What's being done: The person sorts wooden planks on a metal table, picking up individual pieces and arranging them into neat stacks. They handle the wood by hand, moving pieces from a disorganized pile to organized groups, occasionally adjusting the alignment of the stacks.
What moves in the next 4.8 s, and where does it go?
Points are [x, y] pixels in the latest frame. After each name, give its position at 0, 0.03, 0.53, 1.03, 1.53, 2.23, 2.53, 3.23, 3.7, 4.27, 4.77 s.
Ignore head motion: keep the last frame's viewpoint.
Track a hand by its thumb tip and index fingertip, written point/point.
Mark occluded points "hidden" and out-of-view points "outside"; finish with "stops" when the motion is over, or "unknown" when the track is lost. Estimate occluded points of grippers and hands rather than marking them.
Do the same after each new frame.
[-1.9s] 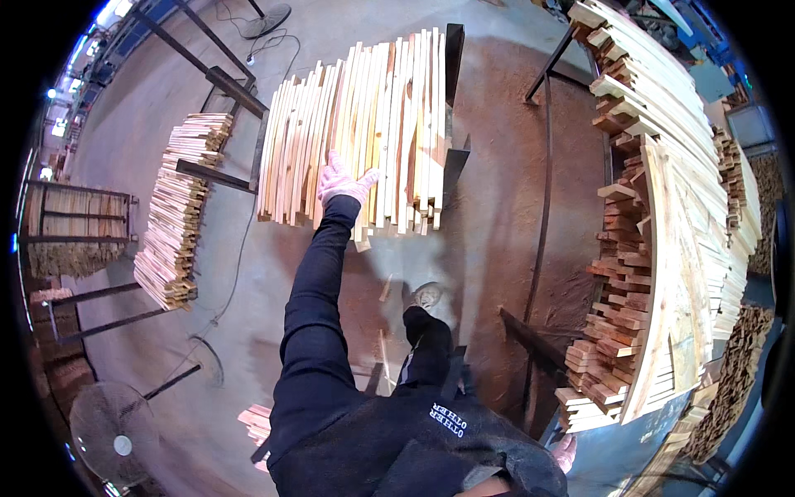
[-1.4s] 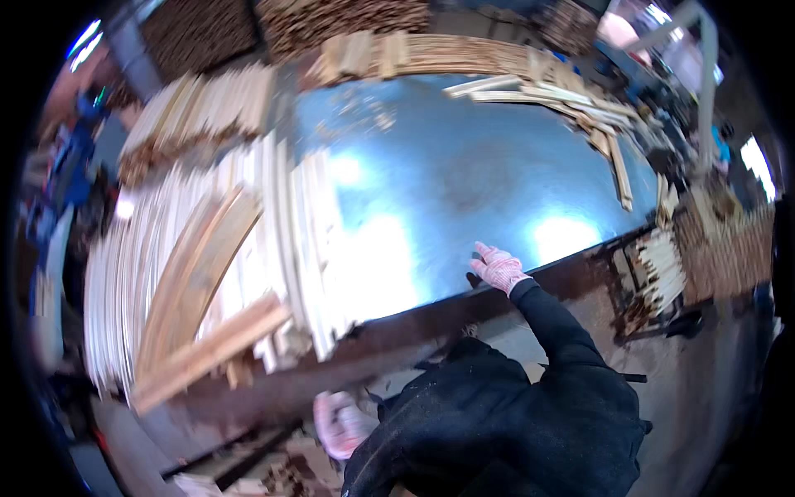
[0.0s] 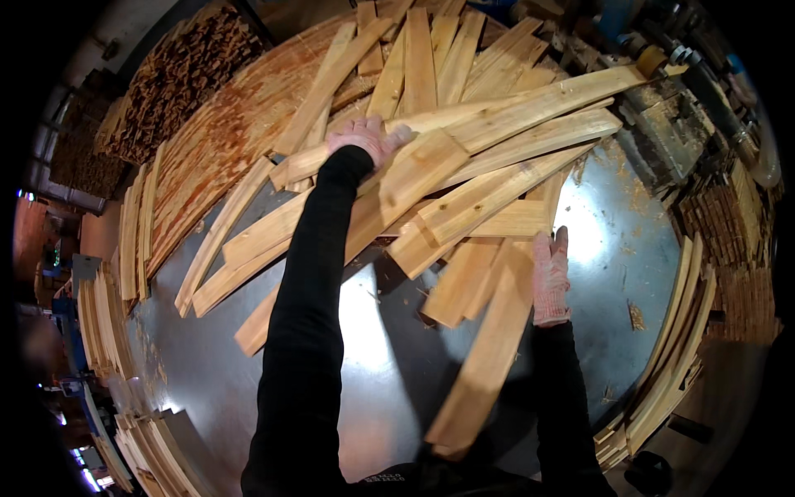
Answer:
heap of loose planks: [453, 174] [449, 174] [470, 294] [466, 233] [441, 243] [461, 223] stops
dark-streaked wooden plank: hidden hidden hidden hidden hidden [231, 427] [251, 433] [231, 473] [220, 425] outside [242, 430]
long striped wooden plank: [224, 234] [224, 234] [224, 234] [224, 234] [224, 234] [211, 245] [227, 242] [293, 355] [267, 444] stops
left hand: [403, 133]/[369, 113] [409, 138]/[375, 119] [415, 356]/[392, 297] [327, 143]/[284, 112] [361, 249]/[328, 200] [250, 490]/[259, 456] [270, 496]/[289, 481] outside/[269, 496] outside/[273, 472] outside outside
right hand: [534, 239]/[562, 229] [528, 235]/[554, 224] [529, 357]/[534, 343] [459, 69]/[504, 46] [435, 152]/[452, 122] [254, 209]/[230, 176] [274, 217]/[262, 187] [340, 365]/[341, 338] [290, 494]/[282, 476] outside/[318, 467] [300, 472]/[301, 443]

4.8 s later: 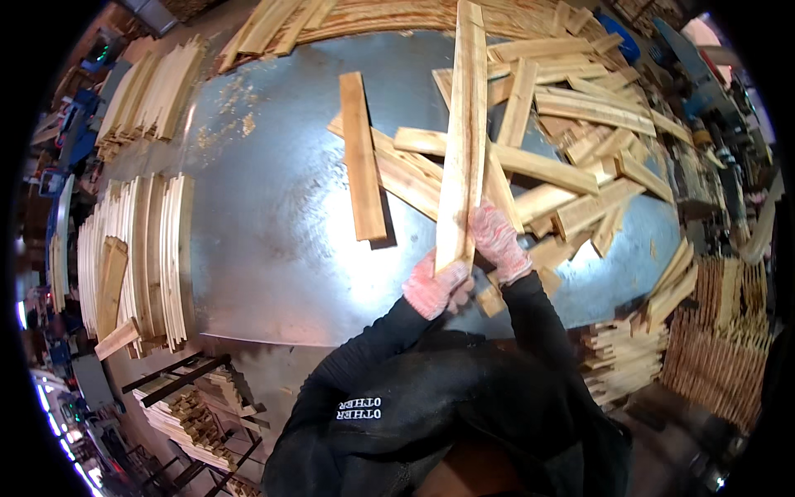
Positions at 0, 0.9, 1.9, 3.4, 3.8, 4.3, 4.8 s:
dark-streaked wooden plank: [463, 139] [457, 151] [373, 206] [289, 227] stops
brownish wooden plank: [363, 155] [344, 177] [301, 212] hidden hidden hidden hidden
pale wooden plank: [507, 159] [507, 159] [507, 159] [381, 164] [357, 169] [208, 199] hidden
knotted wooden plank: hidden hidden hidden [401, 77] [370, 88] [365, 148] [365, 148]
reddish wooden plank: hidden hidden hidden hidden hidden [491, 180] [451, 164]
left hand: [466, 261]/[464, 253] [349, 240]/[350, 214] [338, 279]/[330, 269] [425, 232]/[387, 205] [388, 245]/[365, 218] [235, 277]/[220, 249] [381, 245]/[369, 213]
right hand: [463, 215]/[467, 194] [464, 195]/[473, 169] [359, 203]/[367, 191] [374, 146]/[392, 147] [404, 119]/[414, 96] [467, 162]/[519, 159] [440, 183]/[446, 167]

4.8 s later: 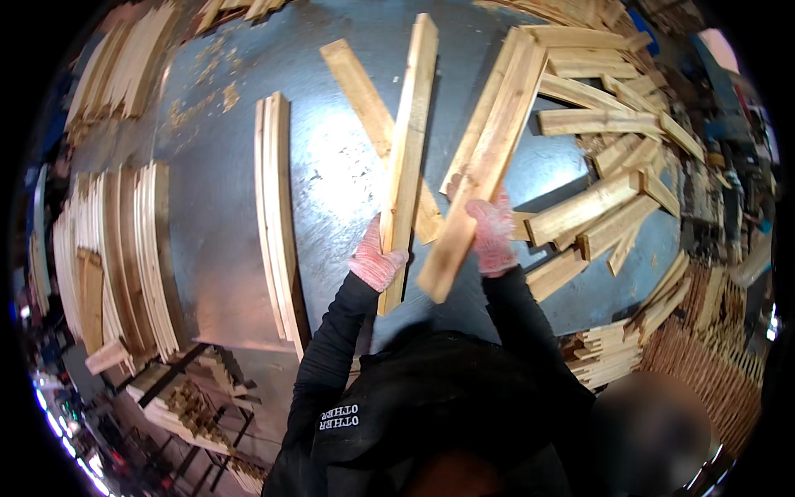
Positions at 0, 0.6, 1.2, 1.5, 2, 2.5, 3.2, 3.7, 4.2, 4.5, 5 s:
knotted wooden plank: [376, 130] [376, 130] [381, 169] [325, 211] [238, 226] stops
pale wooden plank: [407, 162] [361, 145] [202, 204] [206, 225] stops
reddish wooden plank: [487, 168] [379, 172] [217, 213] [217, 231] stops
yellowish wooden plank: [478, 112] [478, 112] [478, 112] [478, 112] [421, 123] [361, 167] [366, 208] [459, 224] [404, 189] [408, 208] [374, 217]
light wooden plank: hidden hidden hidden hidden hidden [494, 63] [497, 167] [522, 181] [495, 204] [424, 214] [382, 214]
tan wooden plank: hidden hidden hidden hidden hidden hidden hidden [548, 135] [548, 135] [520, 120] [477, 117]
left hand: [397, 250]/[384, 211] [374, 240]/[332, 209] [224, 279]/[198, 266] [294, 288]/[242, 268] [349, 241]/[335, 223] [375, 248]/[356, 236] [369, 261]/[364, 245] [393, 292]/[375, 256] [408, 233]/[389, 227] [432, 250]/[403, 233] [388, 228]/[380, 210]
right hand: [476, 192]/[480, 169] [383, 136]/[385, 128] [391, 212]/[395, 194] [333, 286]/[337, 268] [415, 158]/[426, 144] [525, 81]/[522, 50] [497, 199]/[476, 184] [438, 248]/[434, 216] [500, 166]/[511, 167] [444, 172]/[467, 158] [476, 137]/[477, 119]

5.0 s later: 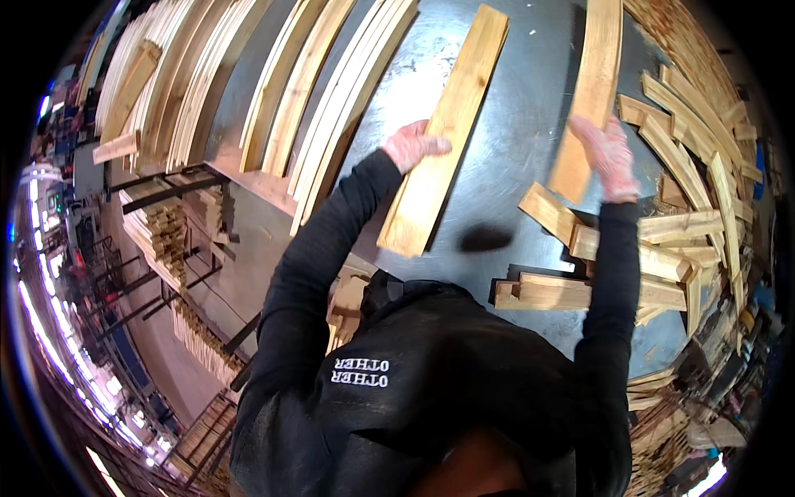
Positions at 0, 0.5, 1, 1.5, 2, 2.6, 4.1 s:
knotted wooden plank: [302, 81] [302, 81] [302, 81] [302, 81] [302, 81] [302, 81] [282, 62]
pale wooden plank: [270, 77] [270, 77] [270, 77] [270, 77] [270, 77] [270, 77] [262, 52]
reddish wooden plank: [278, 84] [278, 84] [278, 84] [278, 84] [278, 84] [278, 84] [279, 58]
yellowish wooden plank: [441, 134] [425, 121] [445, 122] [327, 92] [309, 121] [428, 186] hidden
light wooden plank: [452, 130] [460, 120] [472, 122] [395, 107] [457, 84] [456, 134] [276, 56]
tan wooden plank: [594, 93] [513, 105] [490, 111] outside hidden hidden hidden
left hand: [449, 146]/[450, 130] [437, 98]/[479, 113] [475, 121]/[476, 109] [387, 156]/[378, 126] [420, 163]/[408, 103] [465, 171]/[454, 148] [258, 116]/[243, 90]
right hand: [576, 124]/[584, 111] [531, 128]/[519, 125] [499, 158]/[490, 142] outside [520, 102]/[505, 93] [461, 149]/[457, 139] [279, 69]/[281, 66]

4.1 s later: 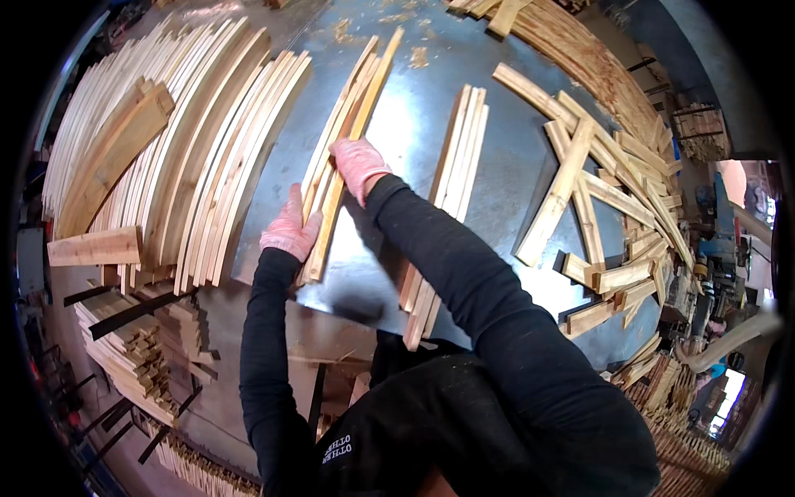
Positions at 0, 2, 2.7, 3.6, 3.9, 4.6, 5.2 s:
pale wooden plank: hidden [566, 160] [525, 136] [532, 174] [529, 167] [509, 187] [493, 219]
brownish wooden plank: hidden [546, 173] [521, 162] [521, 164] [516, 161] [487, 184] [476, 217]
knotted wooden plank: hidden [518, 90] [572, 149] [521, 197] [515, 185] [505, 186] [494, 220]
long striped wooden plank: hidden [606, 142] [606, 142] [606, 142] [587, 104] [578, 185] [569, 199]
left hand: [320, 219]/[287, 184] [559, 224]/[546, 208] [522, 256]/[508, 230] [530, 243]/[514, 230] [520, 246]/[505, 229] [469, 273]/[448, 242] [470, 267]/[447, 259]
right hand: [344, 164]/[344, 160] [559, 154]/[559, 147] [575, 178]/[560, 172] [557, 205]/[575, 175] [595, 143]/[606, 122] [572, 227]/[556, 221] [545, 244]/[537, 238]

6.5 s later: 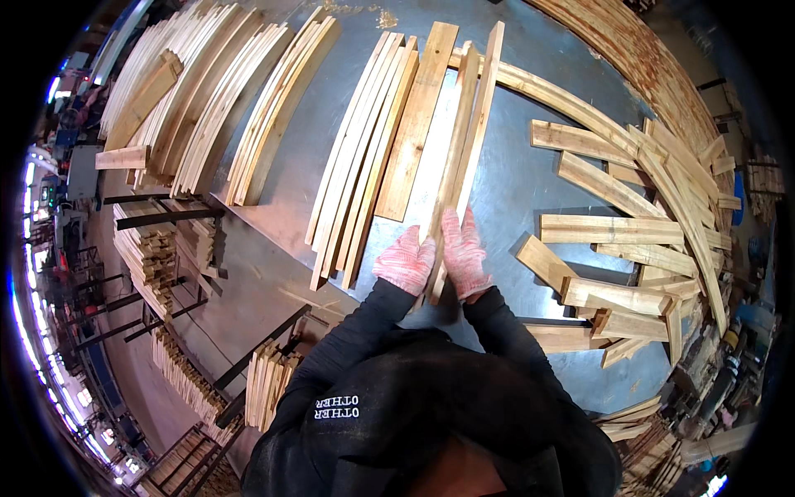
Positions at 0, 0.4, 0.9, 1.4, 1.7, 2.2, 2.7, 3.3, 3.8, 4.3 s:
brownish wooden plank: [383, 168] [383, 168] [383, 168] [383, 168] [383, 168] [383, 168] [373, 151] [405, 105] hidden hidden
long striped wooden plank: [453, 168] [407, 138] [425, 137] [481, 150] [425, 117] [300, 100] [292, 110] [292, 110] hidden hidden
yellowish wooden plank: [416, 122] [416, 122] [416, 122] [416, 122] [416, 122] [409, 106] [416, 121] [413, 136] stops
light wooden plank: [559, 99] [559, 99] [528, 124] [488, 150] [433, 119] [310, 98] [303, 113] [303, 113] hidden hidden
tan wooden plank: hidden hidden hidden hidden hidden hidden [635, 139] [618, 114] [631, 155] [543, 109]
pale wooden plank: hidden hidden hidden hidden hidden hidden hidden [602, 185] [602, 185] [611, 198]
left hand: [430, 241]/[411, 227] [427, 234]/[423, 193] [419, 223]/[406, 177] [469, 231]/[446, 205] [400, 204]/[388, 173] [280, 168]/[252, 148] [366, 218]/[326, 174] [383, 211]/[349, 167] [559, 180]/[563, 187] [455, 135]/[491, 137]
right hand: [443, 221]/[458, 199] [479, 177]/[480, 149] [577, 123]/[554, 102] [497, 154]/[520, 128] [495, 172]/[513, 152] [389, 192]/[423, 156] [410, 225]/[432, 187] [625, 155]/[646, 128] [562, 160]/[558, 154] [630, 203]/[635, 188]

